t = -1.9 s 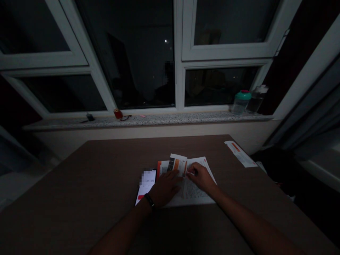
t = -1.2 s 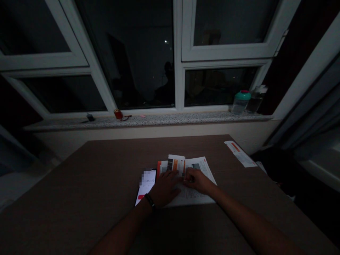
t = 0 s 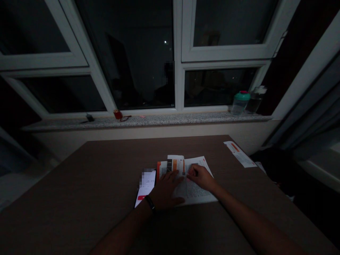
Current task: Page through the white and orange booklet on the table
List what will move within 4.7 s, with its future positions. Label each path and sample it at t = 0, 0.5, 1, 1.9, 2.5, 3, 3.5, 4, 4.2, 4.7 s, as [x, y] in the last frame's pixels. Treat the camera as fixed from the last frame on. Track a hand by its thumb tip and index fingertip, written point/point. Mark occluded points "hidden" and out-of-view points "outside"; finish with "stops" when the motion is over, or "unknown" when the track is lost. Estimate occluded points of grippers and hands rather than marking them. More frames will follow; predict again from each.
loose white and orange printed page: [175, 177] [176, 176] [174, 174] [180, 181] [179, 181] [178, 181] [178, 186] [178, 186] [178, 185] [177, 192]
left hand: [182, 203]/[184, 179] [182, 203]/[185, 178] [182, 193]/[183, 178] [183, 193]/[185, 185] [181, 195]/[186, 183] [182, 196]/[186, 183] [183, 195]/[187, 186] stops

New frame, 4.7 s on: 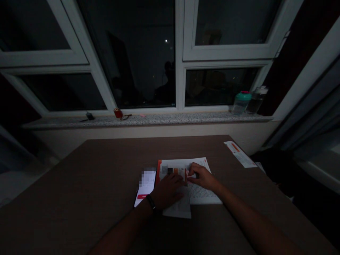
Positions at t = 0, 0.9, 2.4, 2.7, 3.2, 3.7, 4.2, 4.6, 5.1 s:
small pink paper cutter: [192, 176] [192, 178] [191, 170] [192, 175] [192, 172] [193, 169] [192, 169] [193, 175] [190, 179]
left hand: [183, 195]/[188, 185] [181, 196]/[187, 186] [182, 194]/[185, 181] [182, 189]/[185, 179] [182, 189]/[186, 178] [182, 189]/[187, 178] [182, 189]/[187, 178] [182, 192]/[187, 178] [184, 191]/[187, 183]
right hand: [188, 179]/[191, 179] [191, 182]/[187, 182] [191, 172]/[187, 171] [191, 178]/[187, 178] [192, 174]/[188, 173] [193, 173]/[189, 172] [193, 172]/[189, 171] [191, 176]/[191, 177] [188, 181]/[191, 180]

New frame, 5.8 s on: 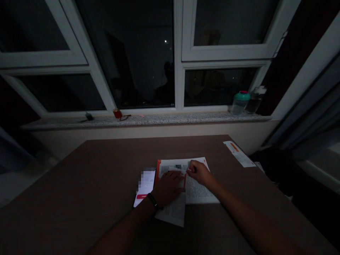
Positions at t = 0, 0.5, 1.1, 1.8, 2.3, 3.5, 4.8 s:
small pink paper cutter: [190, 170] [190, 170] [190, 169] [189, 173] [189, 176] [188, 178] [188, 175]
right hand: [189, 171]/[193, 172] [188, 172]/[192, 172] [189, 170]/[193, 170] [188, 174]/[192, 173] [190, 176]/[190, 176] [189, 177]/[189, 180] [189, 173]/[190, 176]

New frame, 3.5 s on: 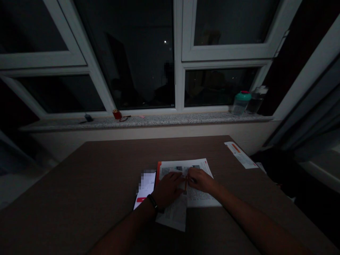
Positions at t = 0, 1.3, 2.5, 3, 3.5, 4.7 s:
loose white and orange printed page: [175, 199] [176, 195] [176, 191] [178, 186] [177, 182] [175, 179]
left hand: [183, 190]/[187, 180] [184, 193]/[186, 177] [182, 190]/[184, 175] stops

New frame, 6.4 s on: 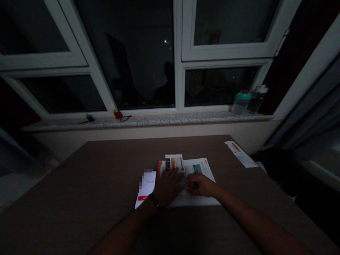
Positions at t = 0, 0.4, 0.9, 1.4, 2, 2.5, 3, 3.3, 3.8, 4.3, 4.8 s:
loose white and orange printed page: [174, 177] [178, 178] [184, 181] [186, 181] [188, 180] [183, 179] [182, 181] [179, 178] [181, 176] [183, 176] [184, 177]
small pink paper cutter: [189, 186] [191, 172] [191, 174] [192, 170] [197, 167] [202, 166] [202, 164] [202, 163] [203, 164] [202, 163] [198, 164]
left hand: [182, 188]/[184, 175] [185, 191]/[186, 178] [178, 181]/[177, 168] [183, 186]/[184, 168] [185, 191]/[187, 171] [180, 180]/[179, 174] [178, 183]/[186, 179] [177, 187]/[185, 177] [180, 187]/[182, 178] [184, 193]/[185, 177] [183, 193]/[189, 181]
right hand: [190, 191]/[193, 190] [191, 173]/[193, 174] [191, 175]/[192, 175] [193, 172]/[193, 172] [194, 167]/[196, 170] [202, 168]/[203, 169] [201, 166]/[202, 166] [199, 163]/[199, 163] [200, 165]/[201, 166] [200, 168]/[198, 162] [195, 168]/[194, 162]

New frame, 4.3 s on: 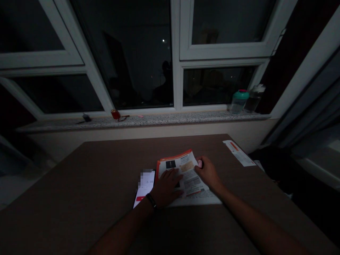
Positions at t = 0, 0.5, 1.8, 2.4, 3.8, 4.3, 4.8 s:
small pink paper cutter: [200, 163] [197, 164] [195, 171] [192, 173] hidden hidden hidden
left hand: [182, 192]/[184, 177] [182, 193]/[188, 180] [179, 183]/[183, 175] [177, 181]/[176, 167] [176, 182]/[177, 171] [178, 185]/[178, 172] [179, 186]/[181, 174]
right hand: [199, 167]/[196, 161] [194, 167]/[192, 161] [192, 175]/[187, 168] [189, 179]/[185, 172] [189, 181]/[184, 174] stops

